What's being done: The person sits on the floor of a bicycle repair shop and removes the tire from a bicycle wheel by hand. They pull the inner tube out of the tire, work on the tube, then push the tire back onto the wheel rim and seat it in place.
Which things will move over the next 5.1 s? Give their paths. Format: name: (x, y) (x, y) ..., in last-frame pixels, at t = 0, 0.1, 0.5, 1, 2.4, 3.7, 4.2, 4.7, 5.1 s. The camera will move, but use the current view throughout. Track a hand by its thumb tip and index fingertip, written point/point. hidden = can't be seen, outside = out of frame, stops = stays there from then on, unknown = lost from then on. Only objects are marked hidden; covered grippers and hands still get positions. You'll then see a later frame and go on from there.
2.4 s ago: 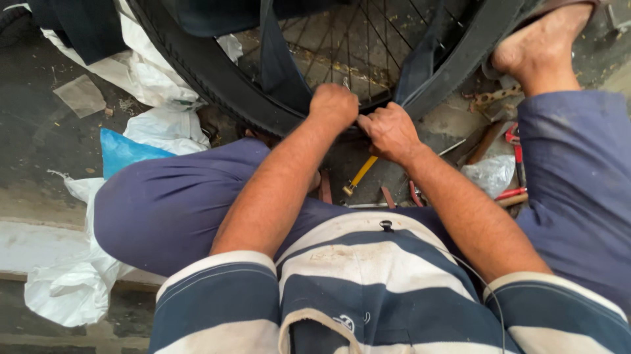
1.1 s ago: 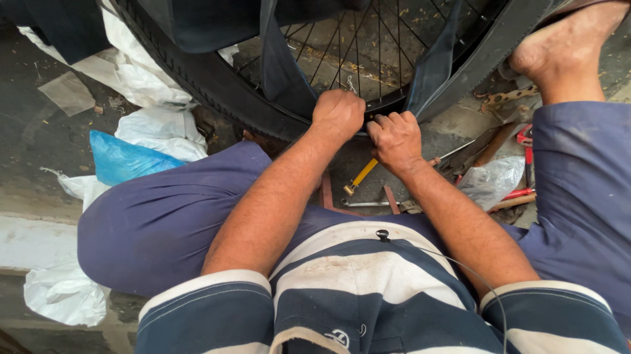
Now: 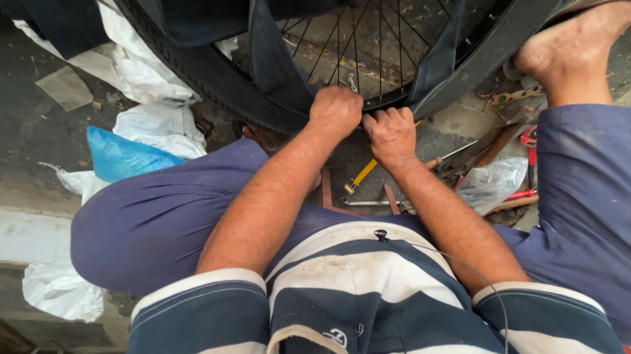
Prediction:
spoked bicycle wheel with fat black tire: (345, 41) (346, 42) (346, 41) (345, 44) (354, 29) (345, 23) (348, 8) outside outside
flat dark grey inner tube: (274, 61) (275, 62) (275, 61) (278, 64) (267, 49) (254, 43) (245, 32) (384, 50) (397, 4)
left hand: (359, 104)/(355, 105) (356, 103)/(352, 105) (358, 101)/(354, 103) (359, 104)/(355, 106) (353, 120)/(355, 94) (335, 123)/(343, 104) (324, 108)/(327, 97) (326, 115)/(326, 105) (321, 107)/(321, 103)
right hand: (375, 129)/(371, 125) (372, 136)/(369, 125) (371, 140)/(369, 122) (381, 129)/(382, 129) (385, 121)/(380, 92) (341, 83)/(350, 80) (352, 48)/(357, 40) (378, 38)/(388, 31) (341, 112)/(338, 86)

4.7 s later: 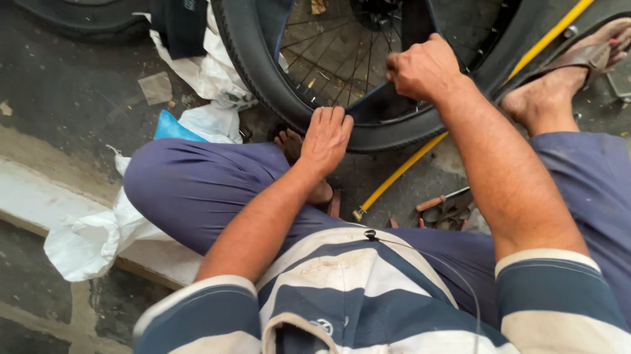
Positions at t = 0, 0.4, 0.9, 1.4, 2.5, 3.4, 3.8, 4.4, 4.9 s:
spoked bicycle wheel with fat black tire: (375, 29) (380, 24) outside (387, 5) (378, 46) (378, 35) (383, 38) (384, 43) (380, 46)
flat dark grey inner tube: (394, 88) (405, 55) outside (454, 60) (446, 74) (457, 63) (431, 82) (460, 83) (459, 79)
left hand: (343, 130)/(345, 123) (341, 125)/(341, 122) (346, 127)/(347, 123) (329, 115)/(326, 112) (337, 124)/(337, 127) (308, 99)/(305, 95) (342, 139)/(356, 122) (355, 129)/(355, 124) (358, 132)/(359, 131)
right hand: (390, 79)/(398, 75) (356, 131)/(357, 113) (364, 27)/(371, 11) (533, 9)/(550, 4) (364, 127)/(362, 127) (395, 113)/(388, 75) (453, 75)/(469, 55) (400, 112)/(387, 98) (383, 167)/(381, 144)

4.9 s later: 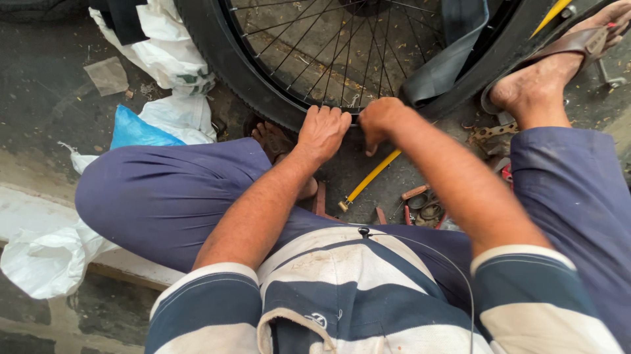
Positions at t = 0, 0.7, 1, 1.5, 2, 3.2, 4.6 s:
spoked bicycle wheel with fat black tire: (365, 25) (374, 8) outside outside (379, 12) outside outside
flat dark grey inner tube: (449, 64) (390, 66) (386, 67) (411, 45) (455, 91) (480, 71) (351, 75)
left hand: (342, 122)/(343, 121) (299, 121)/(304, 99) (290, 134)/(299, 101) (294, 80)/(295, 63) (315, 108)/(313, 108) (285, 94)/(279, 95) (283, 38)/outside
right hand: (368, 159)/(366, 132) (427, 60)/(398, 37) (437, 56)/(436, 47) (355, 68)/(348, 43) (356, 123)/(341, 104) (323, 149)/(330, 119) (401, 115)/(426, 81)

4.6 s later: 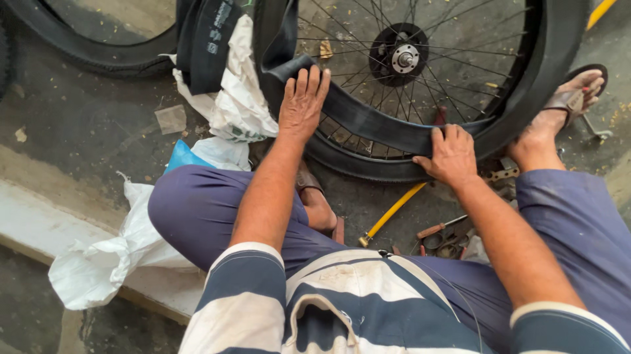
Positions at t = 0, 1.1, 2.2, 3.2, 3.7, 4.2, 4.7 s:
spoked bicycle wheel with fat black tire: (402, 59) (391, 61) (401, 78) (390, 86) (390, 76) (393, 70) (401, 80)
flat dark grey inner tube: (370, 123) (324, 129) (355, 135) (310, 127) (305, 133) (307, 134) (344, 159)
left hand: (315, 93)/(328, 63) (376, 186)/(375, 164) (317, 159)/(327, 134) (359, 172)/(360, 171) (364, 175)/(362, 173) (368, 173)/(367, 172) (319, 139)/(330, 129)
right hand: (413, 158)/(434, 130) (402, 159)/(407, 155) (445, 148)/(451, 139) (422, 182)/(417, 167) (425, 197)/(429, 175) (436, 177)/(444, 167) (405, 188)/(412, 168)

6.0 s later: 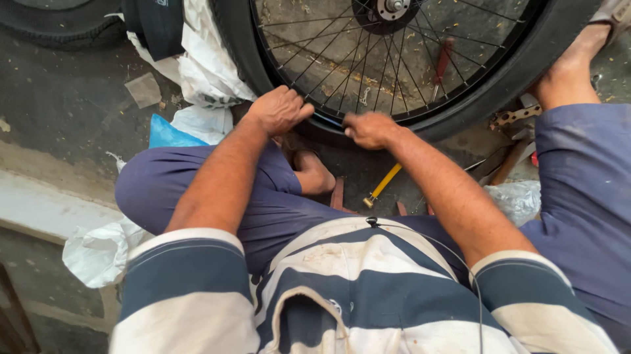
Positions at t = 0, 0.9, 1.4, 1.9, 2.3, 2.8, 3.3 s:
spoked bicycle wheel with fat black tire: (389, 25) (387, 32) (389, 7) outside outside outside (493, 83)
left hand: (301, 113)/(303, 109) (303, 112)/(298, 116) (315, 95)/(306, 88) (283, 44)/(232, 39) (275, 30)/(244, 15) unknown
right hand: (337, 132)/(335, 123) (475, 114)/(477, 99) (356, 148)/(362, 138) (397, 51)/(411, 41) (354, 46)/(376, 35) (332, 71)/(335, 61) outside

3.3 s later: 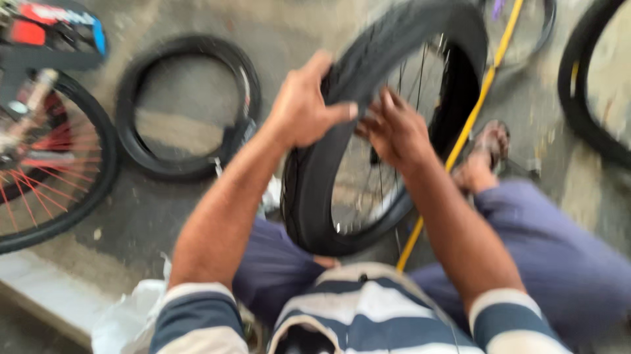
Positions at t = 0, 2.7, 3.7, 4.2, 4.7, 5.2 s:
spoked bicycle wheel with fat black tire: (386, 128) (413, 105) (397, 97) (383, 103) (397, 100) (404, 87)
right hand: (384, 96)/(373, 79) (322, 168)/(316, 162) (304, 145)/(306, 134) (306, 168)/(297, 155) (325, 151)/(324, 150) (335, 141)/(322, 141)

